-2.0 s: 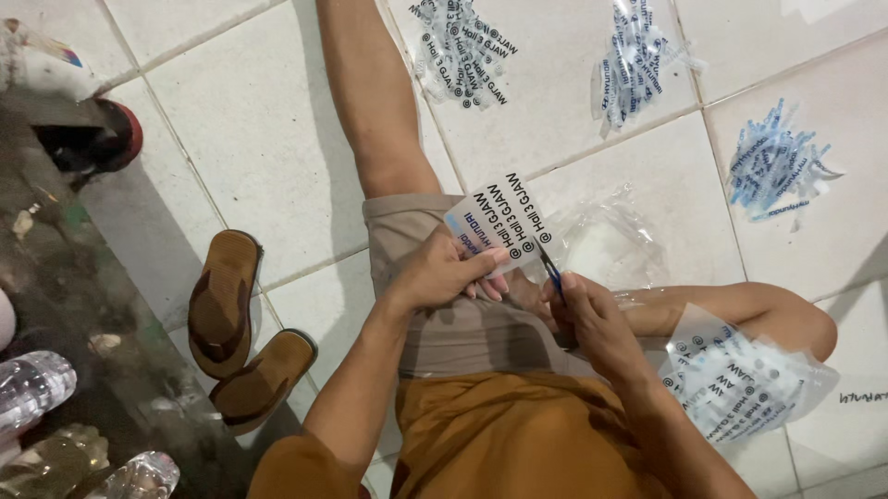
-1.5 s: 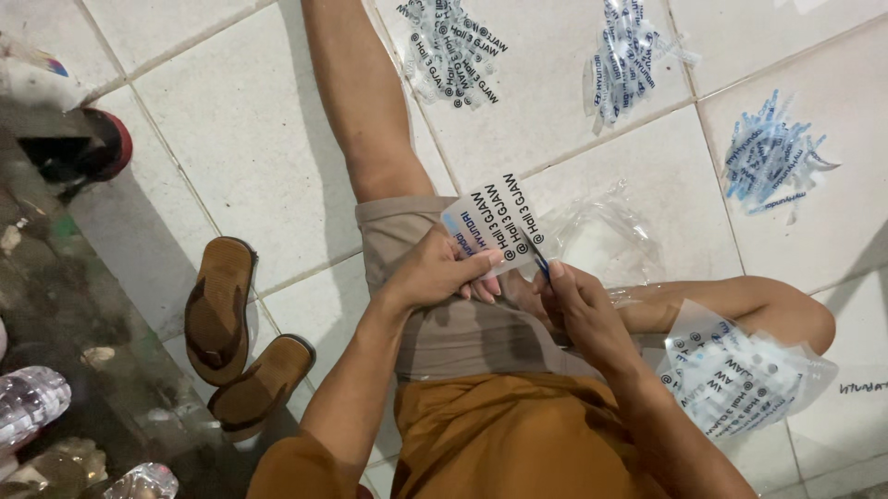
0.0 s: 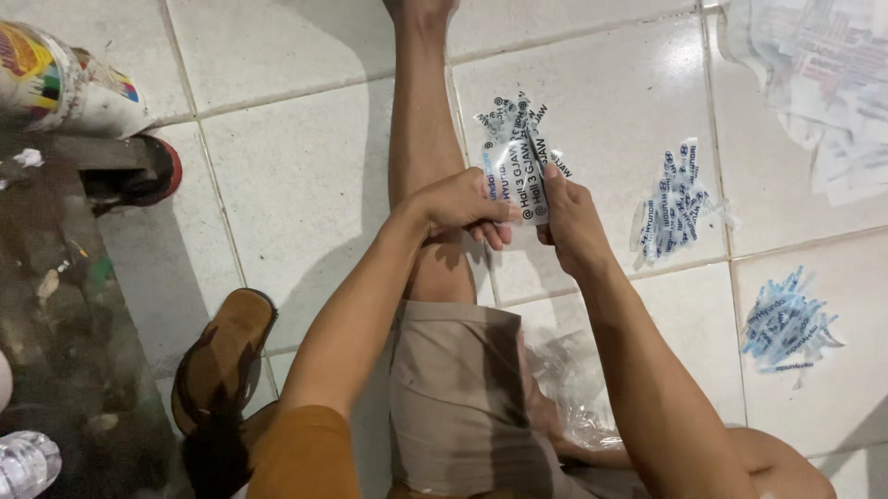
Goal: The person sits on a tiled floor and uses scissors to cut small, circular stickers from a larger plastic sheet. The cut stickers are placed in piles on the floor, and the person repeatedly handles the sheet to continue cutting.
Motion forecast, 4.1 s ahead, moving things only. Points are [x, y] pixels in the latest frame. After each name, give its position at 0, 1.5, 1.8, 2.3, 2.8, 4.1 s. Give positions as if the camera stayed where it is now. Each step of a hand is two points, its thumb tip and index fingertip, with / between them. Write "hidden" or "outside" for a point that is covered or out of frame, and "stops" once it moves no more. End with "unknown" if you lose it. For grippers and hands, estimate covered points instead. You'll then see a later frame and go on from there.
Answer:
blue-handled thread snips: [540, 164] [544, 228] [543, 228] [545, 219] [540, 206] [543, 163]
right hand: [552, 165]/[532, 200] [559, 226]/[537, 256] [558, 228]/[534, 257] [555, 214]/[531, 243] [550, 200]/[529, 233] [546, 171]/[538, 204]

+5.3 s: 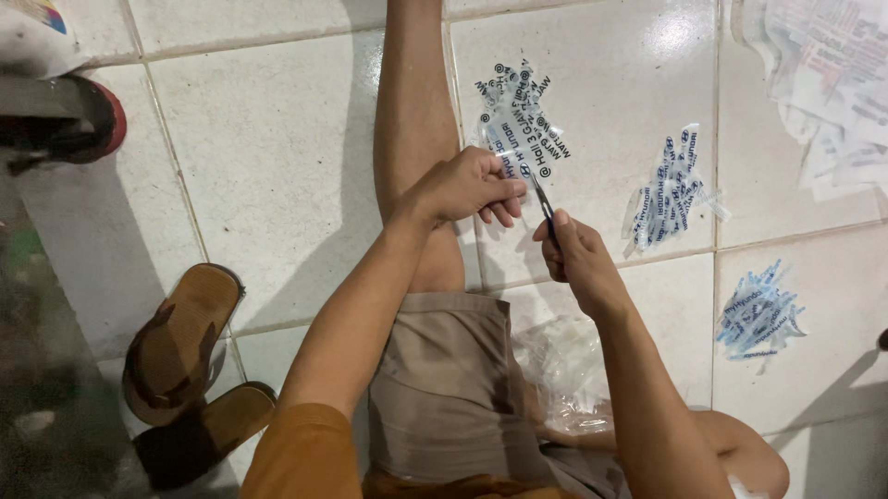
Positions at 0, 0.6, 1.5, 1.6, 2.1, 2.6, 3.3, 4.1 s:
blue-handled thread snips: [547, 211] [544, 200] [538, 167] [535, 164] [531, 134] [556, 172] [544, 212] [538, 207]
right hand: [563, 208]/[537, 237] [558, 200]/[532, 230] [548, 169]/[527, 207] [546, 165]/[524, 203] [541, 135]/[521, 170] [537, 176]/[539, 194] [559, 209]/[534, 238] [553, 205]/[530, 237]

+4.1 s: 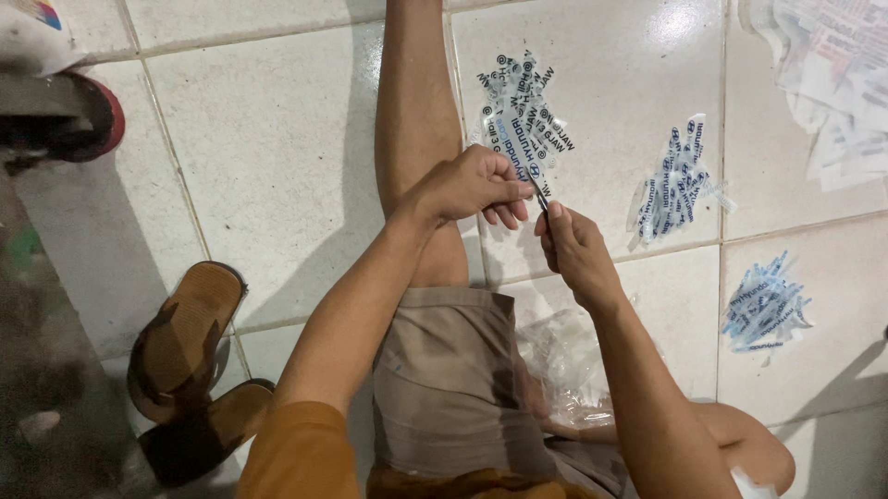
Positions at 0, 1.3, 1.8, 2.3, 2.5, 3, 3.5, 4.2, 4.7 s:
blue-handled thread snips: [542, 201] [540, 173] [536, 155] [580, 153] [704, 227] [778, 430] [561, 168] [585, 174] [782, 377]
clear sticker sheet with three Hall 3 GJAW lines: [518, 158] [527, 159] [523, 151] [514, 141] [514, 145] [619, 298] [472, 257] [495, 257] [615, 314]
left hand: [534, 193]/[524, 198] [529, 170]/[521, 179] [533, 163]/[525, 174] [525, 151]/[519, 164] [520, 152]/[514, 172] [619, 303]/[608, 313] [474, 262]/[475, 276] [499, 261]/[496, 277] [615, 321]/[605, 332]
right hand: [557, 199]/[534, 231] [557, 181]/[530, 215] [547, 156]/[524, 195] [601, 144]/[560, 172] [720, 219]/[674, 230] [790, 435]/[762, 403] [544, 193]/[545, 176] [549, 202]/[553, 196] [727, 378]/[736, 379]

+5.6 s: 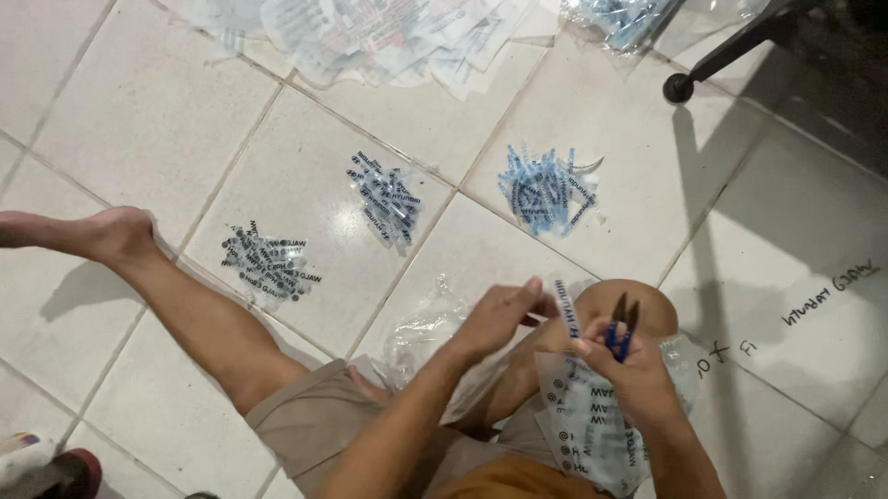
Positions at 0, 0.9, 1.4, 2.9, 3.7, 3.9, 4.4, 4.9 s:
blue-handled thread snips: [620, 328] [475, 376] [467, 387] [455, 427] [456, 420] [455, 421] [474, 423] [496, 410]
dark blue Hyundai logo sticker strip: [566, 310] [438, 392] [434, 409] [399, 387] [421, 395] [420, 398] [412, 385] [376, 230]
left hand: [538, 278]/[558, 312] [442, 397]/[440, 415] [438, 405]/[441, 418] [403, 387]/[405, 393] [421, 395]/[417, 386] [422, 396]/[416, 387] [416, 387]/[413, 380] [393, 226]/[387, 234]
right hand: [578, 345]/[584, 346] [491, 367]/[476, 410] [481, 379]/[474, 421] [459, 419]/[435, 428] [462, 410]/[437, 425] [460, 407]/[438, 428] [478, 407]/[459, 432] [501, 401]/[480, 421]

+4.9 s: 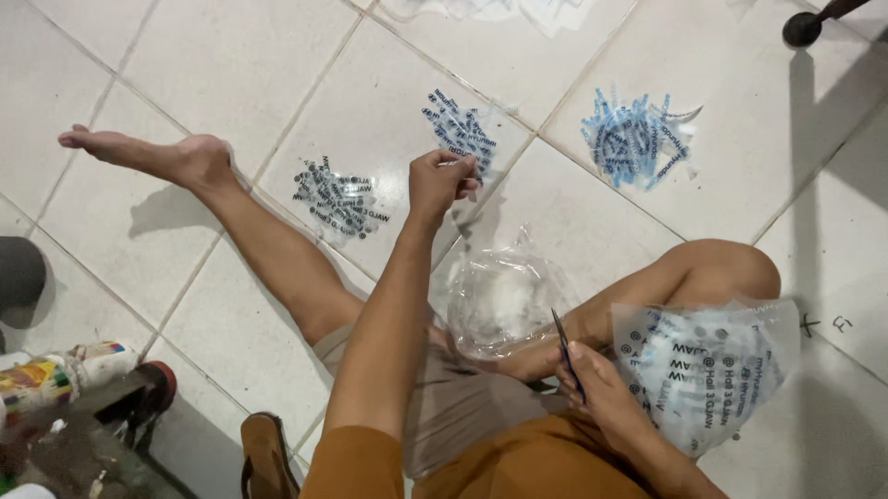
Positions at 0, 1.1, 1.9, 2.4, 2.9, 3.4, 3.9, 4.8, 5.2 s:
blue-handled thread snips: [568, 353] hidden [844, 409] [766, 429] [752, 392] [763, 395] [775, 453] outside [686, 370]
clear sticker sheet with two Hall 3 GJAW lines: hidden hidden [731, 412] [731, 412] [731, 412] [715, 422] [703, 451] [826, 479] [619, 379]
left hand: [477, 160]/[470, 167] [494, 304]/[490, 287] [640, 394]/[634, 364] [599, 384]/[602, 362] [600, 398]/[604, 378] [579, 389]/[583, 371] [575, 382]/[580, 365] [603, 418]/[607, 395] [591, 379]/[597, 381]
right hand: [574, 345]/[549, 363] outside [807, 398]/[811, 396] [722, 417]/[753, 425] [723, 404]/[752, 372] [737, 392]/[761, 384] [758, 450]/[745, 440] outside/[860, 498] [636, 387]/[648, 336]

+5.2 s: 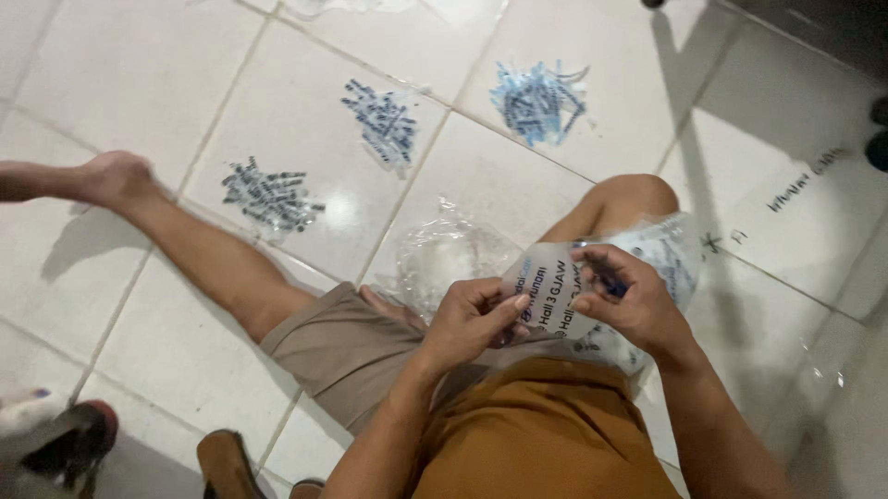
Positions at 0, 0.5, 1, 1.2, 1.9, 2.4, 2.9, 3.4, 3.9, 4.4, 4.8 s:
blue-handled thread snips: [608, 279] [495, 243] [516, 304] [505, 325] [486, 312] [484, 310] [478, 307] [488, 301] [488, 279] [508, 319] [498, 321]
clear sticker sheet with two Hall 3 GJAW lines: [549, 294] [477, 297] [419, 273] [420, 281] [430, 288] [433, 299] [434, 307] [441, 315] [418, 310] [419, 301] [430, 306]
left hand: [526, 300]/[532, 302] [496, 331]/[496, 333] [450, 287]/[464, 296] [450, 290]/[458, 296] [458, 297]/[464, 314] [466, 303]/[482, 325] [467, 319]/[478, 337] [470, 333]/[475, 351] [442, 311]/[443, 334] [439, 313]/[441, 314] [448, 319]/[450, 322]
right hand: [569, 304]/[573, 259] [480, 259]/[474, 255] [522, 295]/[490, 304] [513, 316]/[492, 339] [497, 312]/[485, 341] [492, 307]/[478, 336] [484, 301]/[473, 333] [491, 293]/[480, 311] [467, 292]/[471, 298] [512, 313]/[494, 327] [509, 317]/[495, 343]

